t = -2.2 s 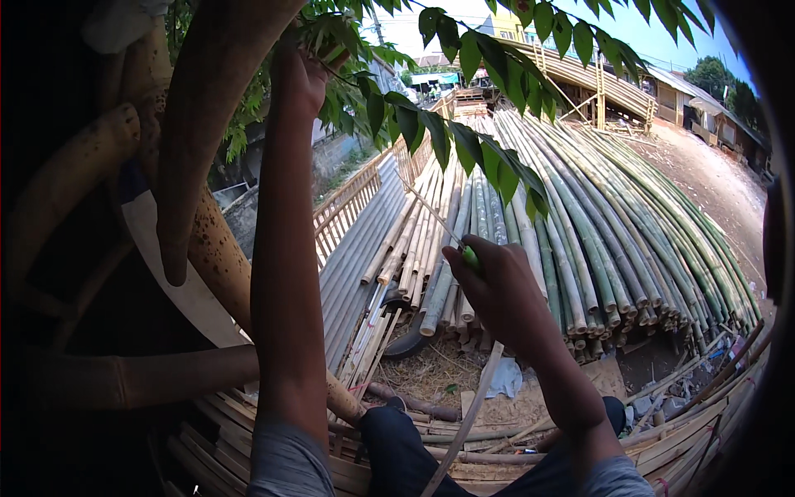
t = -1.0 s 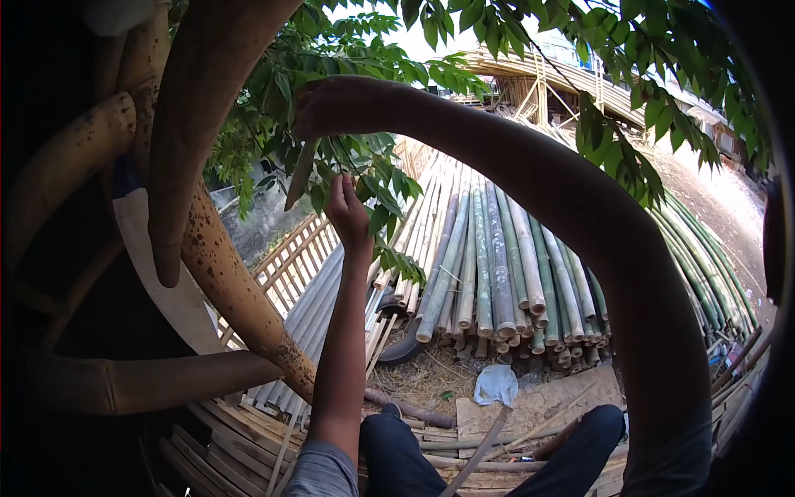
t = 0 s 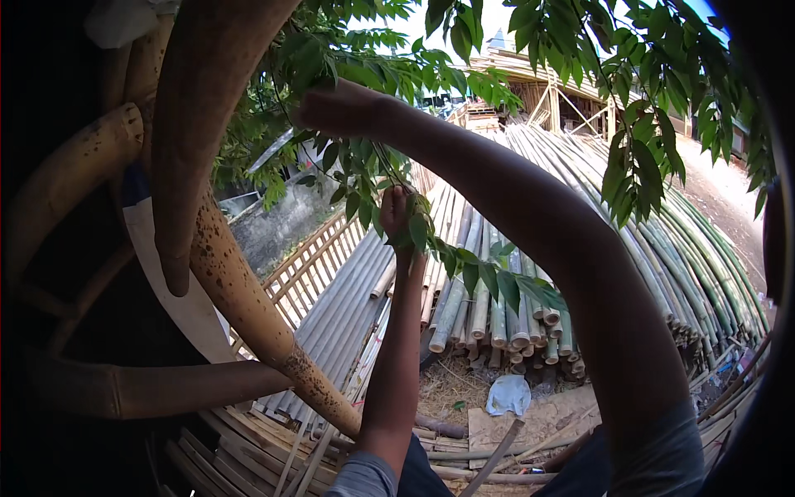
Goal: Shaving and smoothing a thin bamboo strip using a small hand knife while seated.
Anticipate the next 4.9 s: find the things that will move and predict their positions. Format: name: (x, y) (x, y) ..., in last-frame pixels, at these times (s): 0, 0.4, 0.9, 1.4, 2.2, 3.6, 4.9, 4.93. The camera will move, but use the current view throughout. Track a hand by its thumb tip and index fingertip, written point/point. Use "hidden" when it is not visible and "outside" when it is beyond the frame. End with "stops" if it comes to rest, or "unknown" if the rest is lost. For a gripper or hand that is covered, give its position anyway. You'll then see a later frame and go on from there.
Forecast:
green-handled knife: (283, 139) (321, 141) (355, 93) (447, 208) (539, 353) (549, 341) (516, 381) (520, 378)
thin bamboo strip: (491, 465) (491, 465) (491, 465) (491, 465) (510, 438) (541, 360) (521, 361) (523, 361)
leafy twig: (462, 261) (455, 277) (488, 330) (430, 436) stops
left hand: (393, 187)/(405, 197) (389, 193)/(401, 196) (478, 283)/(478, 278) (396, 356)/(377, 330) (471, 458)/(469, 463) (523, 377)/(534, 384) (520, 392)/(511, 396) (522, 396)/(513, 399)
right hand: (308, 125)/(310, 123) (365, 136)/(348, 119) (384, 76)/(381, 78) (356, 223)/(360, 217) (531, 359)/(525, 371) (546, 344)/(550, 350) (523, 382)/(528, 385) (531, 374)/(535, 377)

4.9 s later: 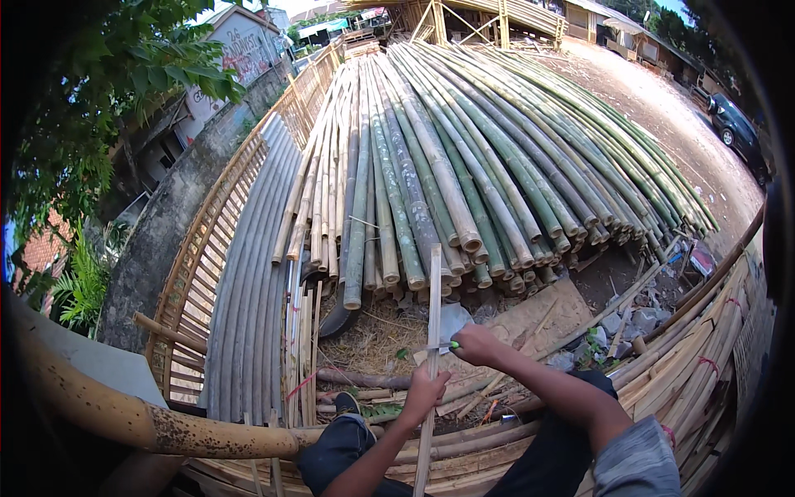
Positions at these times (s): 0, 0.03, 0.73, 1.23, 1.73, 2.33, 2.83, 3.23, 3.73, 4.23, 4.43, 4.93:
green-handled knife: (445, 347) (448, 341) (485, 296) (476, 306) (513, 273) (502, 289) (492, 297) (500, 290) (477, 307) (499, 292) (504, 282) (452, 331)
thin bamboo strip: (431, 379) (433, 378) (460, 376) (447, 376) (443, 387) (439, 388) (441, 367) (438, 372) (419, 370) (455, 377) (422, 369) (404, 349)
left hand: (452, 370)/(442, 376) (456, 374)/(445, 379) (478, 383)/(469, 386) (476, 384)/(468, 384) (484, 389)/(476, 388) (471, 407)/(471, 396) (480, 387)/(472, 386) (478, 390)/(471, 386) (466, 385)/(458, 382) (497, 398)/(486, 395) (479, 375)/(469, 373) (450, 363)/(437, 363)
right hand: (454, 347)/(461, 346) (461, 335)/(468, 335) (492, 301)/(499, 304) (487, 306)/(497, 308) (511, 283)/(519, 288) (501, 298)/(507, 300) (496, 300)/(506, 304) (499, 301)/(505, 302) (479, 311)/(486, 313) (499, 299)/(507, 301) (498, 290)/(504, 299) (455, 332)/(466, 333)

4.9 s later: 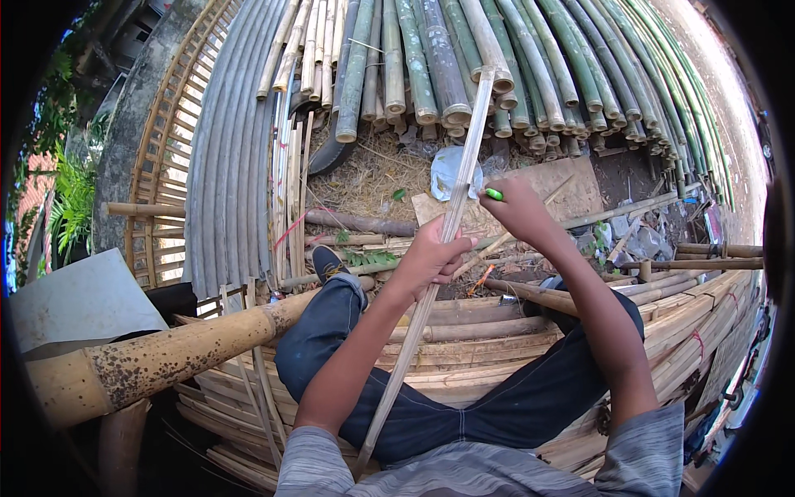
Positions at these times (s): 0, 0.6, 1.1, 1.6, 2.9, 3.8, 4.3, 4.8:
green-handled knife: (479, 191) (470, 218) (502, 168) (491, 184) (494, 188) (480, 195) (499, 171) (481, 201)
thin bamboo strip: (437, 271) (458, 266) (473, 269) (472, 269) (478, 263) (468, 260) (480, 252) (477, 237)
left hand: (476, 242)/(457, 237) (490, 251)/(473, 249) (497, 264)/(484, 261) (498, 259)/(486, 252) (504, 260)/(487, 255) (482, 223)/(474, 248) (504, 244)/(491, 256) (503, 256)/(483, 251)
right hand: (484, 194)/(497, 199) (487, 206)/(493, 209) (508, 176)/(515, 184) (499, 185)/(507, 191) (503, 195)/(511, 196) (496, 194)/(505, 197) (510, 179)/(518, 184) (501, 184)/(506, 186)

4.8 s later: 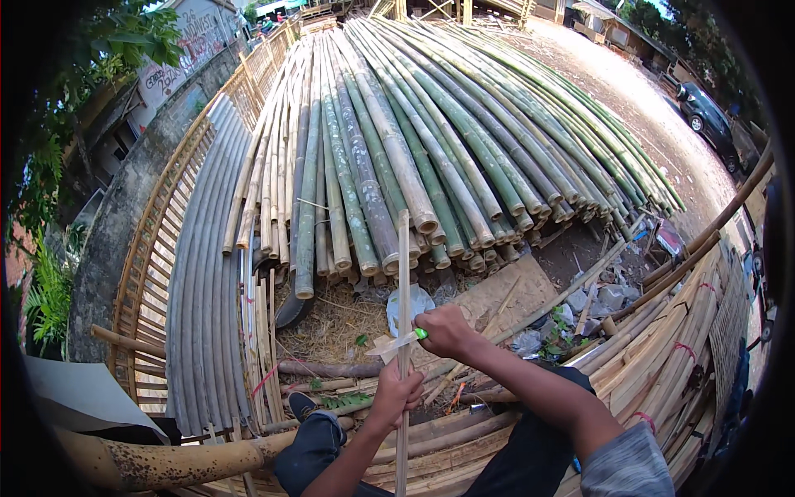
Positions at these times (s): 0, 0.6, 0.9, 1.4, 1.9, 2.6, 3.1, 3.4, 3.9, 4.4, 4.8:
green-handled knife: (407, 338) (434, 282) (407, 322) (405, 329) (417, 311) (418, 322) (415, 315) (409, 328) (439, 279) (411, 343) (416, 319)
left hand: (428, 375)/(411, 375) (432, 379)/(421, 379) (424, 376)/(414, 376) (422, 374)/(413, 374) (420, 370)/(412, 370) (434, 380)/(424, 384) (427, 372)/(417, 374) (426, 371)/(411, 372) (421, 361)/(420, 380) (401, 345)/(410, 371) (403, 346)/(411, 373)
right hand: (419, 321)/(425, 321) (438, 294)/(445, 297) (423, 319)/(431, 318) (415, 329)/(425, 328) (426, 317)/(432, 317) (426, 313)/(435, 315) (426, 318)/(434, 318) (420, 321)/(427, 321) (441, 288)/(451, 293) (421, 343)/(428, 339) (424, 323)/(432, 323)

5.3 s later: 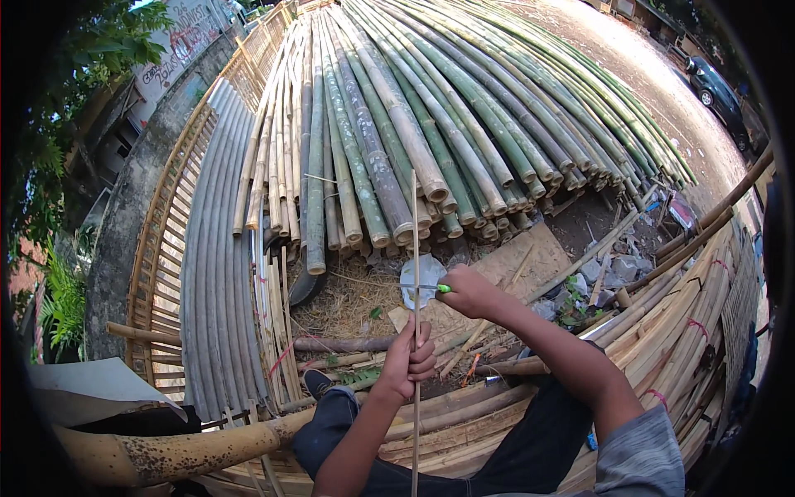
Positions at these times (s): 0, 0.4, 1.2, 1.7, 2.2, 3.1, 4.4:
green-handled knife: (430, 287) (433, 269) (431, 273) (416, 305) (423, 303) (463, 246) (478, 236)
thin bamboo strip: (417, 340) (418, 341) (422, 344) (424, 345) (426, 347) (441, 347) (446, 360)
right hand: (440, 293)/(449, 294) (436, 289)/(444, 290) (439, 281)/(449, 284) (430, 303)/(440, 304) (434, 295)/(445, 297) (453, 268)/(461, 271) (474, 245)/(484, 251)

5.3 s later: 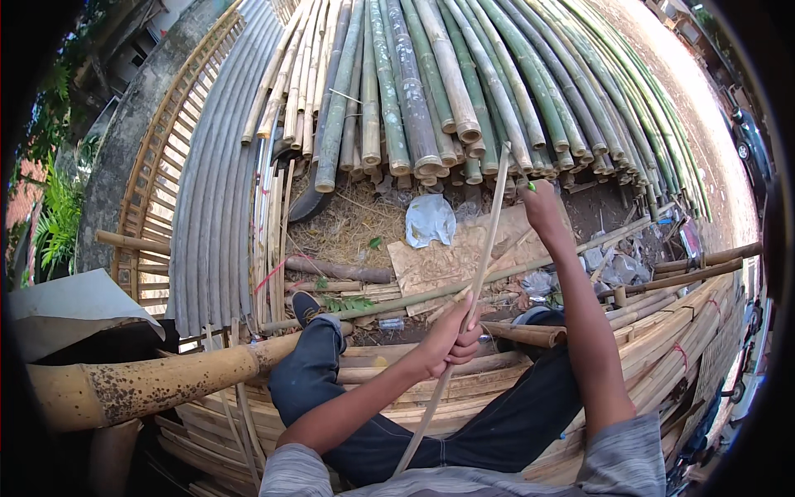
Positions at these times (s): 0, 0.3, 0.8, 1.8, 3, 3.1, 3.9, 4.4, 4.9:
green-handled knife: (525, 178) (512, 183) (463, 228) (442, 244) (520, 175) (498, 196) (559, 153) (518, 161) (530, 164)
thin bamboo strip: (468, 318) (466, 311) (441, 306) (427, 297) (468, 306) (461, 298) (475, 297) (452, 308) (467, 300)
left hand: (467, 292)/(470, 326) (455, 285)/(459, 319) (440, 274)/(446, 304) (430, 266)/(435, 291) (484, 326)/(466, 322) (478, 319)/(461, 316) (485, 303)/(483, 305) (460, 241)/(495, 255) (471, 242)/(500, 253)
right hand: (514, 197)/(521, 203) (499, 198)/(510, 206) (469, 227)/(479, 231) (456, 240)/(464, 242) (528, 185)/(532, 193) (513, 198)/(521, 205) (540, 153)/(529, 162) (504, 177)/(486, 192) (514, 179)/(496, 193)

